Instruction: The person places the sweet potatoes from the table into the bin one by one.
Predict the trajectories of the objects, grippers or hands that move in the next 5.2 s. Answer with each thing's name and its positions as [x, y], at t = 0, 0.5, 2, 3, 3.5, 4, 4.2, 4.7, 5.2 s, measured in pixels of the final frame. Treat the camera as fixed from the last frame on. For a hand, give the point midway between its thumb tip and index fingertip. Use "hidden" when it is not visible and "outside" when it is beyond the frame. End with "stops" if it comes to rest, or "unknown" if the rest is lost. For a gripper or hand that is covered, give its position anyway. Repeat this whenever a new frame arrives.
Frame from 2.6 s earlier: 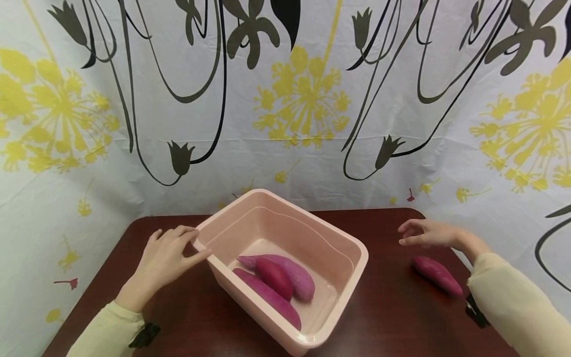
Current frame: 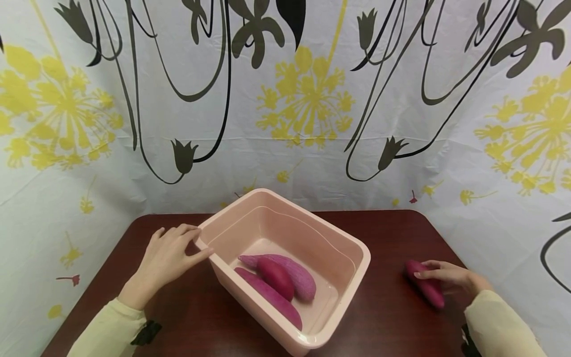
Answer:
magenta sweet potato: [426, 284] [416, 277] [421, 243] [405, 211] [383, 201] [358, 199] [345, 199] [317, 203] [296, 211]
right hand: [426, 272] [414, 265] [416, 229] [399, 201] [376, 192] [350, 191] [337, 191] [307, 196] [287, 205]

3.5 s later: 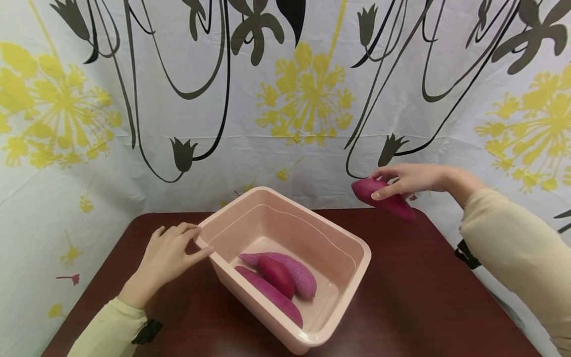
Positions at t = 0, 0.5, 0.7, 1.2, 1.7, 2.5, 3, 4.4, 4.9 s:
magenta sweet potato: [384, 199] [359, 198] [346, 197] [317, 201] [296, 209] [273, 230] [271, 248] [269, 264] [271, 266]
right hand: [377, 190] [350, 189] [338, 189] [308, 194] [287, 204] [266, 224] [265, 244] [264, 256] unknown

